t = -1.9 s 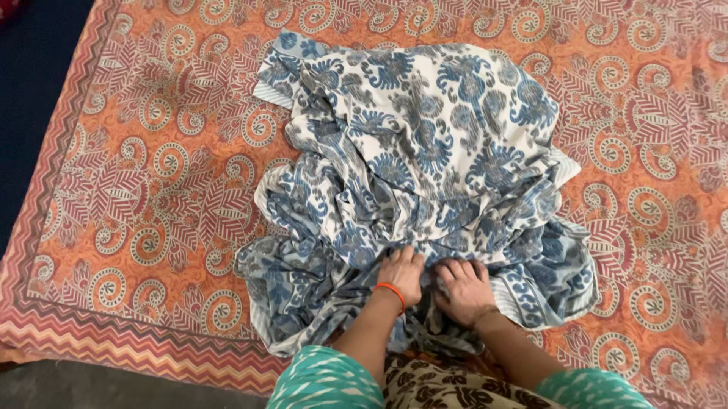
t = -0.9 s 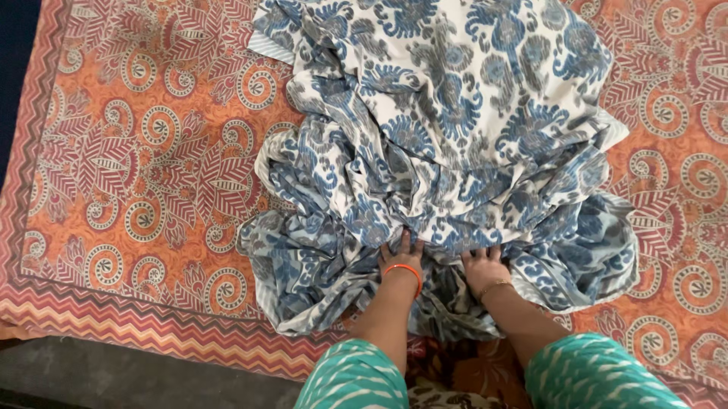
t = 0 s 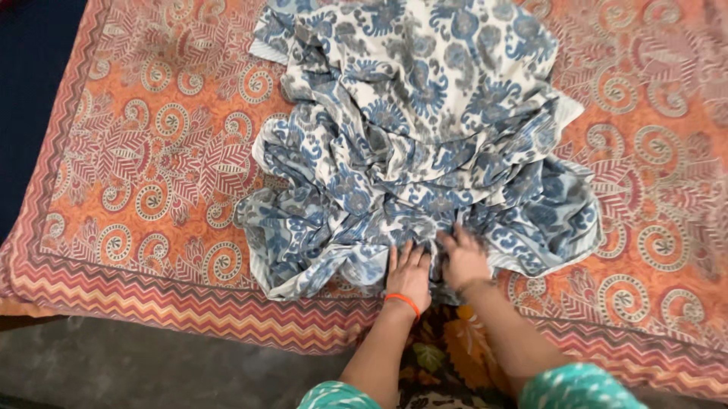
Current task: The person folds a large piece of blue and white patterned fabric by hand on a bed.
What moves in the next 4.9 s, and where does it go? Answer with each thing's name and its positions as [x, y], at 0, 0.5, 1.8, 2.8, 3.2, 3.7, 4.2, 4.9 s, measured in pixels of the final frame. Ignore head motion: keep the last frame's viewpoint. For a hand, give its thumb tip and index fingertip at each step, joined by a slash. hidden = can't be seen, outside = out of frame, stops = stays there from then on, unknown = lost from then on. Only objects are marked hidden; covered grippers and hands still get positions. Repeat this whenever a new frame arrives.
blue and white patterned fabric: [415, 153] [406, 169] [414, 172] [416, 170] [429, 169] [431, 171] [415, 170] [419, 171]
left hand: [423, 285]/[426, 256] [430, 292]/[425, 266] [460, 322]/[443, 305] [496, 300]/[497, 265] [547, 297]/[541, 248] [548, 270]/[537, 250] [553, 291]/[556, 283] [566, 302]/[564, 263]
right hand: [448, 261]/[441, 234] [476, 286]/[463, 267] [488, 298]/[479, 283] [523, 319]/[520, 269] [558, 275]/[546, 254] [595, 267]/[583, 242] [592, 303]/[583, 290] [597, 271]/[579, 244]

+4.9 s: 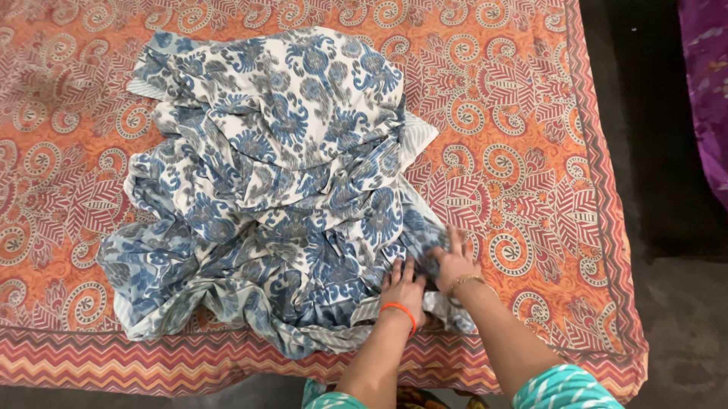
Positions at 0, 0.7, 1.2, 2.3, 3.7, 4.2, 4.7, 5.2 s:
blue and white patterned fabric: [279, 193] [273, 194] [287, 192] [285, 199] [276, 203] [267, 221] [289, 215] [312, 212]
left hand: [420, 307]/[419, 271] [456, 328]/[455, 304] [428, 281]/[403, 247] [426, 219]/[405, 228] [474, 284]/[470, 248] [469, 280]/[468, 253] [471, 298]/[472, 270] [375, 306]/[360, 279]
right hand: [443, 276]/[429, 252] [481, 292]/[486, 286] [449, 272]/[450, 251] [468, 263]/[465, 242] [486, 281]/[501, 245] [490, 276]/[495, 242] [482, 281]/[500, 240] [487, 279]/[504, 247]

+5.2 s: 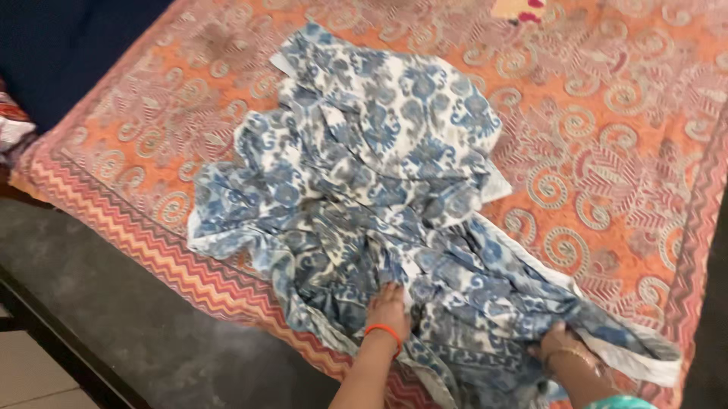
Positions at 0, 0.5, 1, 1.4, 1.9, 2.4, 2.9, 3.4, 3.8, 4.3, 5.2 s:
blue and white patterned fabric: [387, 210] [375, 195] [389, 173] [382, 176] [395, 190] [388, 207] [364, 223] [363, 215] [372, 223] [377, 225] [366, 224]
left hand: [408, 316]/[404, 286] [357, 295]/[349, 266] [301, 270]/[296, 244] [284, 259]/[283, 230] [276, 249]/[282, 224] [264, 247]/[269, 222] [250, 247]/[266, 224] [229, 238]/[247, 208] [252, 212]/[244, 185] [269, 214]/[266, 216] [231, 197]/[235, 198]
right hand: [530, 347]/[561, 324] [359, 272]/[361, 258] [323, 267]/[332, 238] [324, 278]/[334, 249] [324, 288]/[334, 262] [305, 293]/[316, 264] [262, 229]/[279, 221] [251, 259]/[278, 231] [250, 265]/[276, 236] [243, 261]/[269, 243] [255, 206]/[271, 212]

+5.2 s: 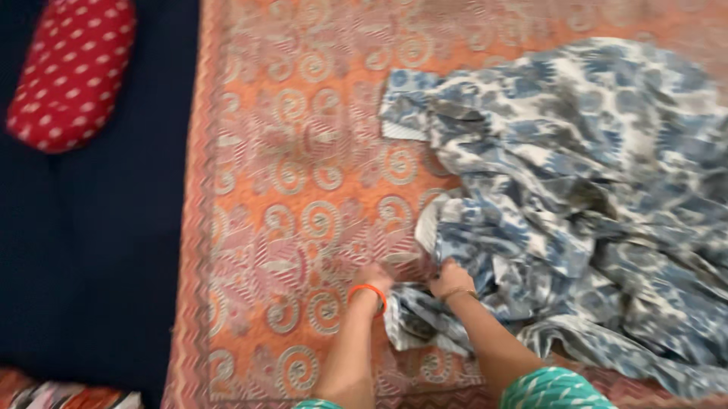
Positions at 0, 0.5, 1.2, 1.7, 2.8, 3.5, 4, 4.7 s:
blue and white patterned fabric: [591, 216] [509, 197] [438, 201] [441, 186] [469, 158] [455, 162] [473, 175] [451, 148]
left hand: [387, 279]/[383, 278] [344, 313]/[338, 291] [309, 296]/[304, 309] [335, 261]/[287, 231] [355, 258]/[289, 252] [356, 273]/[293, 255] [341, 203]/[308, 186] [338, 197]/[302, 205]
right hand: [427, 272]/[442, 268] [415, 246]/[434, 217] [260, 300]/[235, 284] [362, 220]/[361, 206] [390, 192]/[400, 187] [348, 216]/[348, 208] [355, 221]/[353, 212] [346, 222]/[350, 213]

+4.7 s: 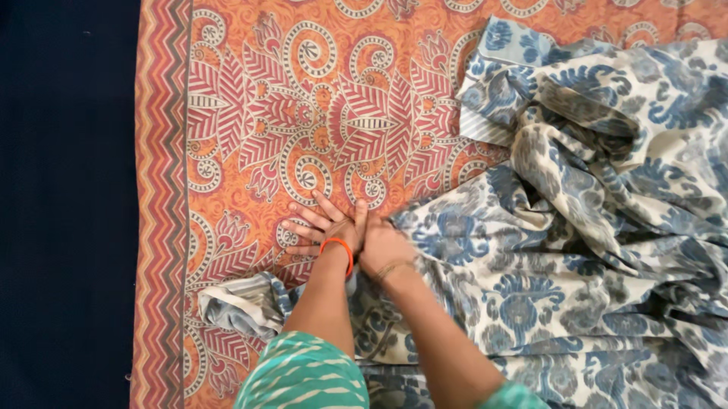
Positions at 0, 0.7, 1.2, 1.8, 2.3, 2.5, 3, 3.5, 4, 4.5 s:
blue and white patterned fabric: [580, 239] [566, 229] [573, 235] [554, 228] [553, 228] [583, 230] [583, 230] [649, 241] outside [649, 218]
left hand: [365, 201]/[313, 192] [386, 217]/[308, 196] [393, 227]/[312, 196] [388, 230]/[309, 198] [383, 231]/[313, 204] [380, 229]/[312, 199] [405, 234]/[325, 203] [476, 175]/[456, 155] outside [482, 185]/[468, 169]
right hand: [370, 241]/[376, 225] [414, 212]/[425, 205] [414, 208]/[424, 201] [412, 214]/[422, 214] [374, 215]/[389, 186] [367, 236]/[402, 172] [422, 243]/[464, 177] [426, 230]/[460, 182] [423, 230]/[444, 194] [419, 232]/[429, 209]

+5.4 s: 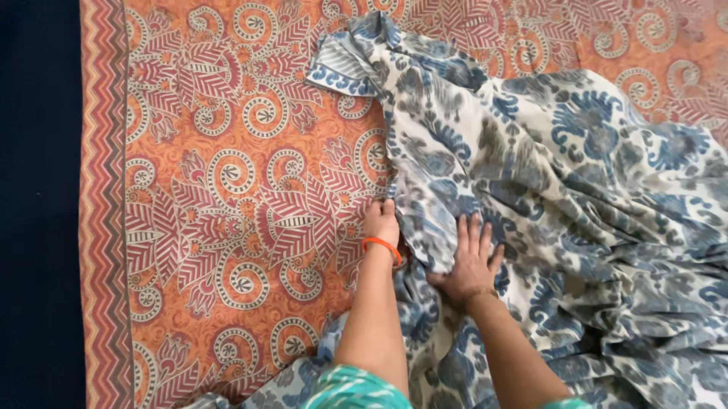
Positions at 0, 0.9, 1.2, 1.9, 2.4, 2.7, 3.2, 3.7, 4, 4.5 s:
blue and white patterned fabric: [557, 244] [549, 237] [550, 238] [546, 258] [545, 262] [549, 272] [539, 262] [531, 268] [552, 292] [504, 261]
left hand: [391, 198]/[388, 205] [392, 172]/[398, 174] [426, 216]/[430, 215] [420, 225]/[422, 229] [409, 227]/[409, 232] [399, 171]/[407, 171] [388, 211]/[413, 215] [249, 187]/[263, 194] [347, 176]/[293, 163] [360, 275]/[333, 246]
right hand: [427, 279]/[465, 214] [452, 252]/[463, 218] [462, 236]/[459, 229] [454, 240]/[452, 234] [491, 226]/[496, 234] [531, 230]/[525, 242] [441, 243]/[443, 228] [553, 239]/[560, 243] [496, 238]/[521, 223] [409, 252]/[414, 209]

